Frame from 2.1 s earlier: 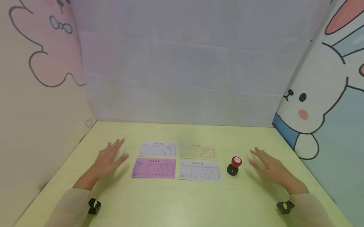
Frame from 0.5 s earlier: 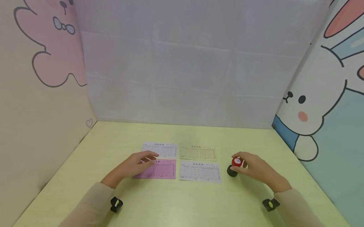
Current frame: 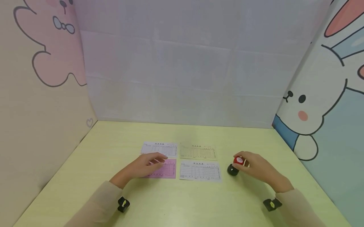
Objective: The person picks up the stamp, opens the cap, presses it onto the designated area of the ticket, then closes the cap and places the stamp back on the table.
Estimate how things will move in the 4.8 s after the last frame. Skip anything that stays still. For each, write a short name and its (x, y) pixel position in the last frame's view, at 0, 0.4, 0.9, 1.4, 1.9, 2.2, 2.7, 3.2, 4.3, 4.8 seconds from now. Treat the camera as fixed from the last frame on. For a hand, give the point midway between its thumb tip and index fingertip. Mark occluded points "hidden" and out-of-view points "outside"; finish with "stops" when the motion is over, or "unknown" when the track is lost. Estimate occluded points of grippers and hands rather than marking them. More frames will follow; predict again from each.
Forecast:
red-handled stamp with black base: (236, 165) (233, 164) (228, 164) (219, 164) (213, 163) (210, 163) (208, 164) (207, 166) (214, 165) (215, 164)
round black stamp cap: (232, 173) (225, 169) (219, 167) (209, 164) (203, 163) (200, 162) (197, 164) (196, 165) (188, 163) (189, 163)
left hand: (164, 162) (172, 164) (181, 165) (191, 162) (197, 163) (199, 163) (199, 164) (198, 166) (190, 164) (190, 164)
right hand: (232, 162) (232, 162) (231, 164) (222, 165) (216, 163) (214, 163) (211, 164) (210, 166) (216, 165) (218, 164)

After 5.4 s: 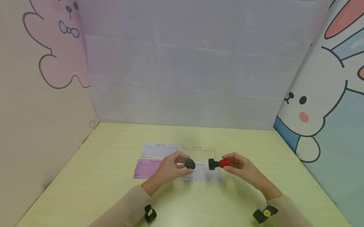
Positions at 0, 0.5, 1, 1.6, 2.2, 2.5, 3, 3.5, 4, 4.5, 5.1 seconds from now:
red-handled stamp with black base: (220, 163) (227, 163) (239, 162) (244, 160) (246, 160) (246, 160) (246, 160) (245, 160) (241, 159) (236, 159) (223, 155)
round black stamp cap: (190, 164) (201, 165) (216, 169) (227, 174) (229, 175) stops
left hand: (191, 166) (202, 165) (217, 169) (229, 175) (230, 176) (231, 176) (232, 176) (229, 172) (215, 160) (198, 152) (171, 144)
right hand: (222, 163) (230, 162) (242, 160) (246, 158) (249, 158) (248, 158) (247, 158) (246, 157) (241, 156) (236, 155) (223, 152)

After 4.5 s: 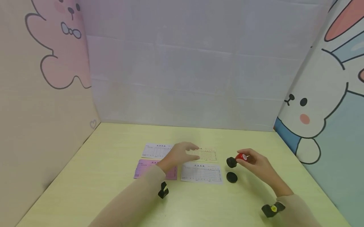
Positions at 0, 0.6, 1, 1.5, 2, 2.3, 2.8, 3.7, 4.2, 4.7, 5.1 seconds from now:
red-handled stamp with black base: (237, 160) (223, 156) (219, 157) (216, 155) (207, 152) (200, 152) (190, 152) (177, 148) (173, 149) stops
left hand: (198, 153) (171, 145) (154, 143) (147, 148) stops
right hand: (237, 156) (223, 153) (219, 154) (215, 153) (206, 149) (199, 148) (189, 149) (174, 144) (169, 143) stops

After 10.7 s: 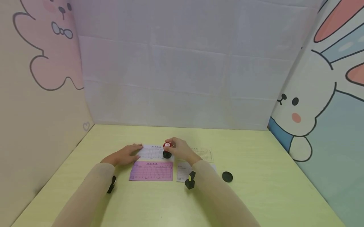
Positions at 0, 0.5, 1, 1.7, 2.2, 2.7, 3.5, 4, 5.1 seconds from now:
red-handled stamp with black base: (167, 150) (167, 150) (168, 149) (175, 146) (182, 147) (189, 146) (195, 146) (200, 146) (208, 148)
right hand: (163, 145) (163, 144) (165, 144) (173, 141) (180, 141) (187, 141) (194, 141) (198, 140) (208, 142)

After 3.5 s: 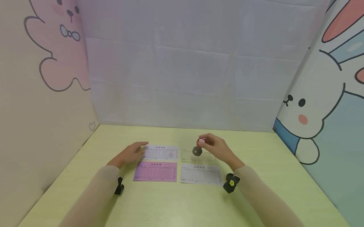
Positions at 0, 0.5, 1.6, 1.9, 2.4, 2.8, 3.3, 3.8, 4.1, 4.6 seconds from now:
red-handled stamp with black base: (199, 147) (204, 146) (212, 149) (213, 149) (214, 151) (214, 151) (215, 151) (213, 151) (210, 151) (209, 152)
left hand: (145, 146) (156, 145) (179, 150) (181, 151) (183, 152) stops
right hand: (198, 141) (202, 141) (212, 143) (212, 143) (213, 144) (214, 144) (214, 144) (211, 145) (208, 146) (207, 146)

